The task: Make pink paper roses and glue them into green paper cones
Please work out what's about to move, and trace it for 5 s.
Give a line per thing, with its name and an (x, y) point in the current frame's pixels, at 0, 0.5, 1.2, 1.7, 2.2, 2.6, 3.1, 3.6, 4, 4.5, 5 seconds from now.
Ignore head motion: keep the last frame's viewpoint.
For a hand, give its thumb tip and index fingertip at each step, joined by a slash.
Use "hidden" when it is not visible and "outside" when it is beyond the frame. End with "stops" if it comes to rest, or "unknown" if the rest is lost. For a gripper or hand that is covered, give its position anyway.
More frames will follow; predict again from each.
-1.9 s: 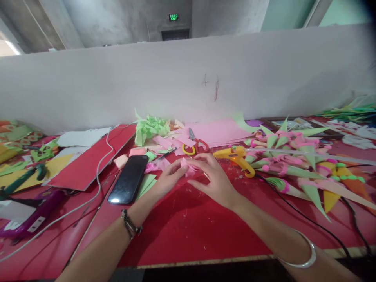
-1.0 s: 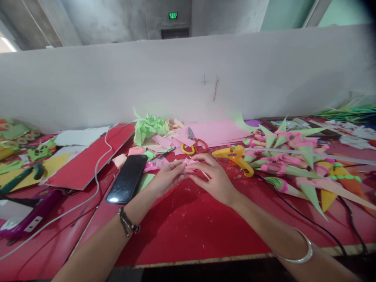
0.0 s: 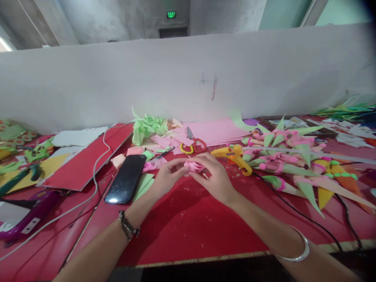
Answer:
green paper cone: hidden hidden hidden hidden hidden hidden (174, 166) (174, 166) (179, 163) (183, 168) (182, 167)
thin wooden stick: (203, 174) (203, 173) (202, 173) (203, 174) (204, 175) (204, 175) (204, 175) (204, 174) (208, 179) (213, 186) (214, 186)
left hand: (191, 167)/(192, 163) (191, 171)/(190, 157) (191, 169)/(192, 162) (191, 168)/(192, 166) (190, 167)/(190, 167) (189, 168)/(189, 168) (180, 161)/(182, 160) (177, 169)/(171, 167) (181, 168)/(182, 159) (186, 173)/(188, 162) (186, 173)/(186, 161)
right hand: (191, 171)/(187, 162) (194, 171)/(187, 164) (193, 171)/(188, 163) (192, 173)/(188, 165) (193, 171)/(189, 167) (192, 174)/(189, 170) (193, 172)/(190, 169) (193, 171)/(192, 167) (196, 164)/(198, 161) (196, 166)/(197, 162) (196, 167)/(197, 162)

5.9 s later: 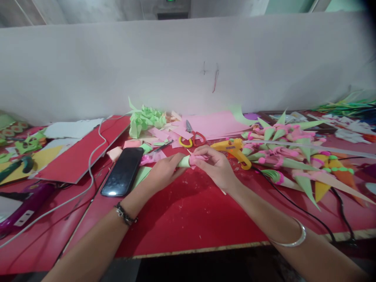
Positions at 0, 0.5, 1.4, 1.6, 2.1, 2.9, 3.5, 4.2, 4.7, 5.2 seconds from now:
pink paper rose: (196, 160) (196, 159) (197, 161) (198, 161) (195, 163) (192, 168) (197, 164) (190, 161) (191, 169) (191, 171)
green paper cone: (183, 163) (182, 162) (186, 164) (187, 165) (187, 167) (188, 175) (189, 169) (187, 169) hidden hidden
left hand: (185, 168)/(184, 164) (187, 168)/(186, 164) (189, 170)/(187, 167) (190, 171)/(190, 166) (194, 173)/(194, 172) (198, 180)/(195, 181) (195, 175)/(195, 174) (194, 173)/(194, 173) (186, 172)/(190, 175) (187, 174)/(187, 178)
right hand: (194, 160)/(195, 158) (194, 162)/(192, 162) (194, 162)/(192, 162) (195, 163)/(190, 151) (193, 168)/(183, 148) (186, 177)/(181, 165) (194, 171)/(184, 154) (189, 172)/(182, 157) (185, 178)/(179, 159) (184, 180)/(179, 167)

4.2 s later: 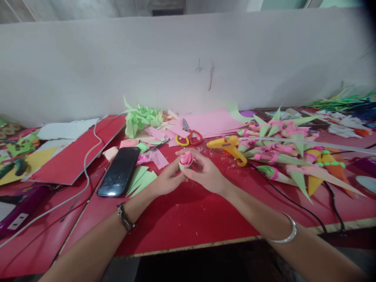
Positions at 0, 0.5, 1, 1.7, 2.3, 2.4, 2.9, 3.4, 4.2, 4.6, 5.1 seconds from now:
pink paper rose: (186, 159) (188, 168) (187, 169) (185, 157) (188, 143) (188, 146) (173, 171) (171, 180) stops
green paper cone: (183, 167) hidden hidden (186, 166) (189, 159) (189, 162) (185, 175) (188, 185) stops
plastic bag of pink clay: (145, 158) (145, 158) (145, 158) (145, 158) (145, 158) (145, 158) (147, 154) (176, 162) (178, 161) (178, 156) (178, 159)
left hand: (190, 171)/(190, 171) (182, 170)/(187, 173) (183, 172)/(184, 176) (191, 177)/(189, 183) (177, 172)/(179, 166) (160, 158)/(161, 153) (150, 155)/(147, 152) (179, 170)/(180, 155) (183, 167)/(183, 153) (177, 155)/(174, 165) (181, 158)/(174, 173)
right hand: (184, 170)/(178, 156) (181, 177)/(174, 158) (180, 178)/(175, 166) (182, 169)/(178, 167) (183, 164)/(182, 163) (183, 168)/(184, 164) (183, 169)/(189, 154) (186, 163)/(182, 159) (190, 164)/(183, 159) (186, 162)/(179, 152) (184, 166)/(178, 159)

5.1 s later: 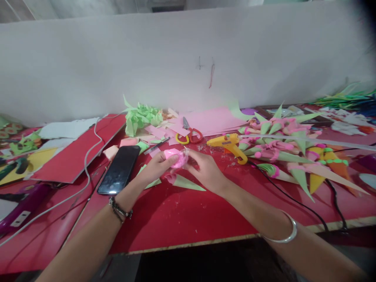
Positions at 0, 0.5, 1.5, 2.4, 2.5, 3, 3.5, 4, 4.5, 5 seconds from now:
thin wooden stick: hidden hidden hidden (187, 147) hidden hidden hidden (191, 155) stops
plastic bag of pink clay: (176, 157) (175, 159) (157, 150) (164, 145) (164, 145) hidden hidden hidden hidden hidden
small pink clay ball: hidden hidden (184, 153) (188, 148) (187, 152) (184, 157) (187, 162) (189, 164) (191, 165) (187, 162)
left hand: (179, 157)/(173, 171) (179, 159)/(167, 165) (163, 147)/(161, 138) (164, 145)/(167, 140) (167, 148)/(169, 140) (168, 148)/(170, 145) (167, 149)/(169, 146) (167, 149)/(169, 147) (166, 147)/(160, 153) (167, 147)/(160, 154)
right hand: (182, 165)/(176, 157) (182, 164)/(177, 160) (189, 153)/(185, 152) (189, 152)/(185, 144) (188, 153)/(185, 150) (185, 160)/(182, 152) (187, 157)/(180, 165) (184, 163)/(184, 168) (186, 159)/(186, 167) (183, 165)/(185, 164)

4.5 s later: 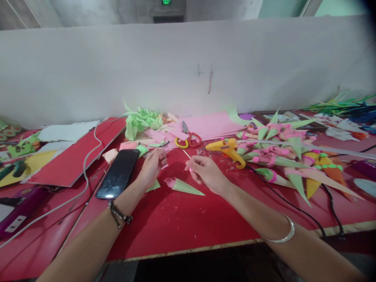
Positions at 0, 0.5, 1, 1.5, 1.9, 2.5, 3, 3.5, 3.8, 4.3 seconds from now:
small pink clay ball: (191, 169) (187, 166) (184, 163) (190, 165) (188, 165) stops
right hand: (186, 163)/(186, 171) (183, 169)/(185, 168) (184, 165)/(179, 162) (187, 159)/(186, 166) (187, 160)/(188, 163) (184, 163)/(186, 166) (186, 162)/(182, 163) (185, 164)/(188, 169) (187, 161)/(185, 167) (187, 161)/(181, 166)

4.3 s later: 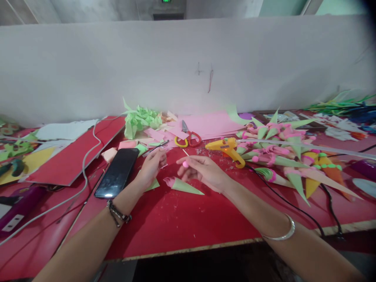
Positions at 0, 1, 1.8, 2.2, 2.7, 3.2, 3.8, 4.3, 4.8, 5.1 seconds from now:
pink paper rose: (169, 182) (169, 182) (169, 182) (169, 182) (169, 182) (168, 182) (180, 151) (166, 145) (167, 143) (169, 145)
green paper cone: (186, 186) (186, 186) (186, 186) (186, 186) (186, 186) (181, 185) (183, 165) (172, 160) (169, 161) (169, 162)
left hand: (167, 151)/(162, 157) (168, 151)/(162, 157) (169, 151)/(171, 156) (135, 161)/(121, 158) (137, 164)/(121, 163) (168, 156)/(162, 160) (176, 155)/(182, 163) (177, 155)/(179, 156) (172, 151)/(178, 157) (172, 152)/(178, 159)
right hand: (186, 160)/(180, 166) (187, 159)/(184, 163) (184, 165)/(181, 167) (181, 171)/(180, 174) (182, 172)/(179, 173) (179, 193)/(183, 187) (183, 165)/(183, 166) (187, 160)/(184, 159) (189, 157)/(185, 165) (190, 156)/(186, 161)

